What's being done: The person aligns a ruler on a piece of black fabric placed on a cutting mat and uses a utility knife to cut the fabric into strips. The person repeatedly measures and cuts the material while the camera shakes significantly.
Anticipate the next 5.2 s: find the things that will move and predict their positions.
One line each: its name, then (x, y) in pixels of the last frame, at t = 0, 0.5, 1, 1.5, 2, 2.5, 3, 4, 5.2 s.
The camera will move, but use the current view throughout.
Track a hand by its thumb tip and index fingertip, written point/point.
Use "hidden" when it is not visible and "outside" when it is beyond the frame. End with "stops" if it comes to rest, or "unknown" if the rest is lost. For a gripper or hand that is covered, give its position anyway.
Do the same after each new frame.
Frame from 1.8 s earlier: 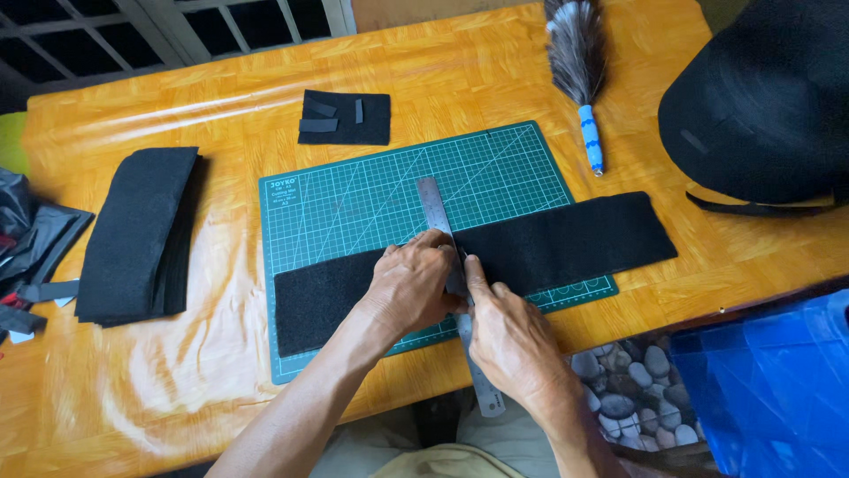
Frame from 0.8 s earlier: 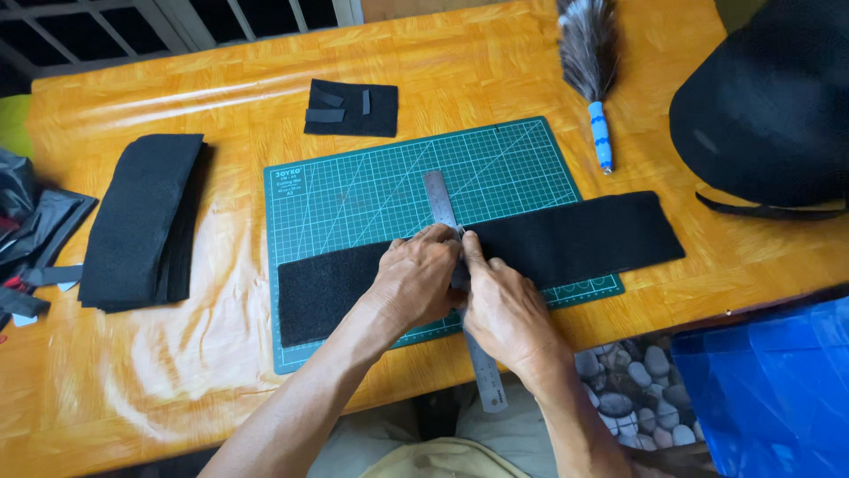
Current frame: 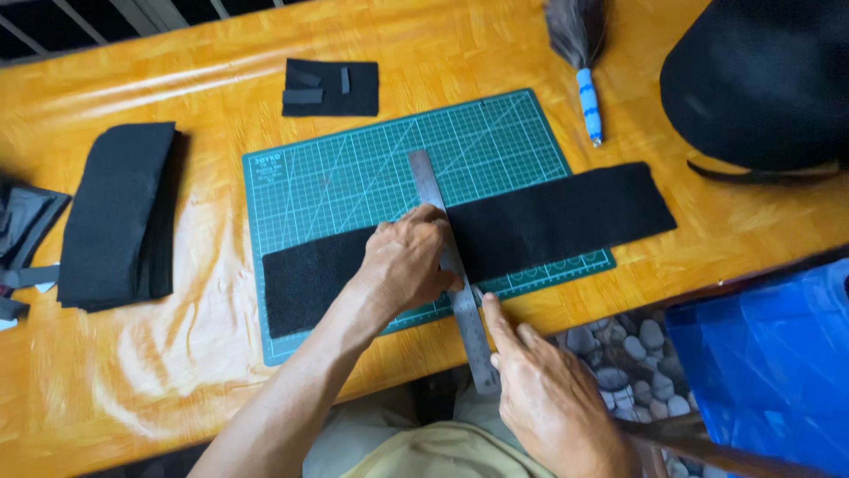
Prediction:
red utility knife: (480, 299) (451, 217) (453, 239) (478, 301) (477, 227) (513, 252) (532, 245) (509, 254) (452, 233)
right hand: (500, 361)/(486, 296) (450, 274)/(458, 202) (480, 287)/(463, 231) (495, 368)/(484, 296) (469, 260)/(480, 201) (471, 310)/(521, 215) (510, 270)/(542, 219) (458, 321)/(523, 225) (452, 261)/(455, 208)

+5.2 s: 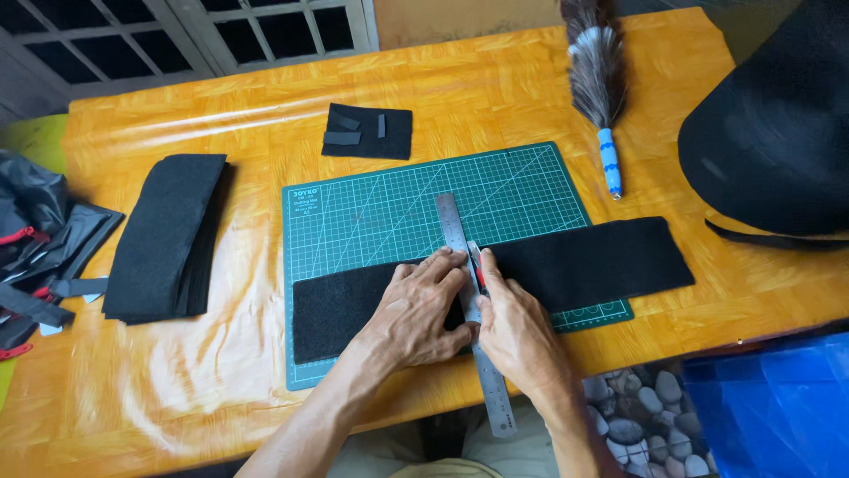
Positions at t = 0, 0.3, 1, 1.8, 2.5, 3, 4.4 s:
red utility knife: (479, 272) (472, 261) (491, 321) (546, 345) (482, 271) (474, 259) (484, 270)
right hand: (478, 299)/(484, 249) (486, 306)/(479, 253) (506, 384)/(497, 319) (515, 380)/(563, 315) (487, 306)/(489, 251) (482, 318)/(478, 255) (482, 298)/(486, 252)

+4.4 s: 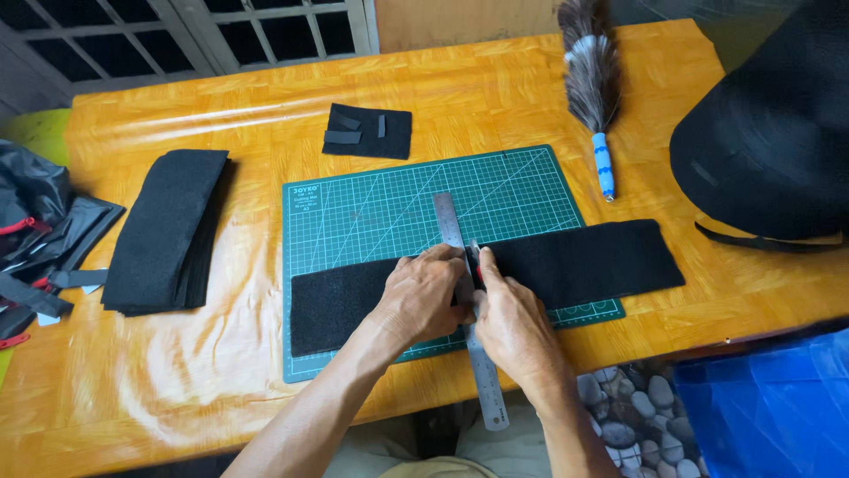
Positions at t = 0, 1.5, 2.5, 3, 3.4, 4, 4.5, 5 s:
red utility knife: (479, 268) (468, 259) (517, 371) (532, 265) (506, 263) (525, 270) (568, 295) (565, 291)
long black fabric strip: (491, 279) (491, 279) (491, 279) (491, 273) (497, 281) (496, 296) stops
right hand: (477, 296)/(482, 251) (479, 314)/(475, 256) (507, 408)/(527, 344) (518, 299)/(540, 270) (495, 284)/(511, 259) (510, 295)/(530, 245) (537, 308)/(587, 271) (542, 306)/(586, 268)

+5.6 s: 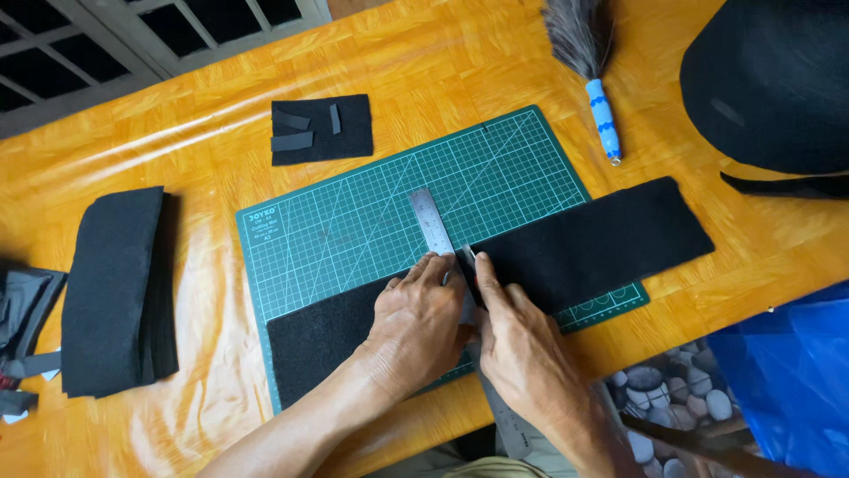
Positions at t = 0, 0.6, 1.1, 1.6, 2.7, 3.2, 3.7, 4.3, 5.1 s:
red utility knife: (474, 263) (465, 270) (480, 304) (491, 336) (530, 361) (525, 360) (525, 358) (495, 277) (464, 261)
left hand: (469, 331)/(460, 276) (467, 332)/(463, 277) (468, 331)/(458, 286) (471, 328)/(455, 295) (473, 333)/(467, 279) (475, 334)/(464, 283) (475, 335)/(465, 278) (470, 336)/(457, 277) (461, 330)/(461, 270)
right hand: (482, 315)/(479, 255) (493, 338)/(474, 271) (508, 378)/(487, 305) (511, 407)/(498, 335) (479, 424)/(535, 343) (481, 421)/(533, 343) (480, 422)/(529, 340) (490, 315)/(496, 253) (483, 329)/(470, 260)

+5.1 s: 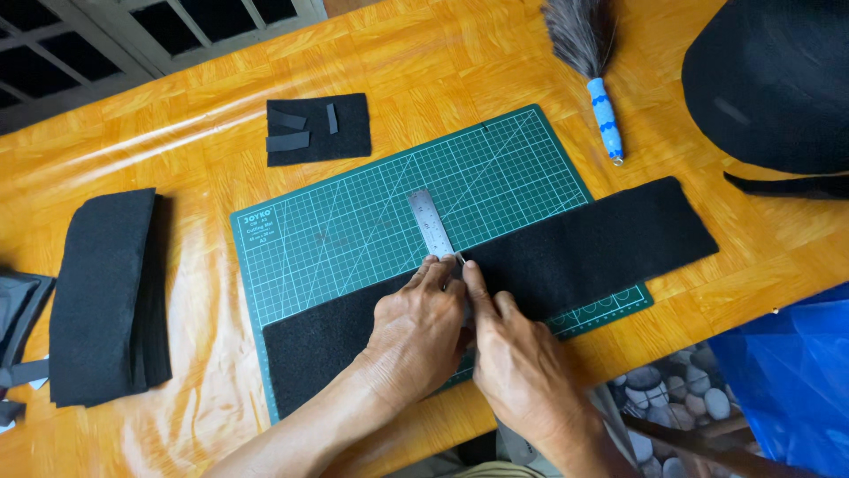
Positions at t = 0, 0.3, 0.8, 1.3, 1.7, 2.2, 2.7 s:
red utility knife: (463, 264) (467, 278) (485, 324) (504, 357) (504, 292) (463, 267) (458, 264)
right hand: (483, 334)/(469, 264) (492, 346)/(473, 279) (503, 397)/(490, 323) (515, 434)/(507, 358) (506, 343)/(506, 269) (478, 326)/(471, 259) (484, 330)/(467, 265)

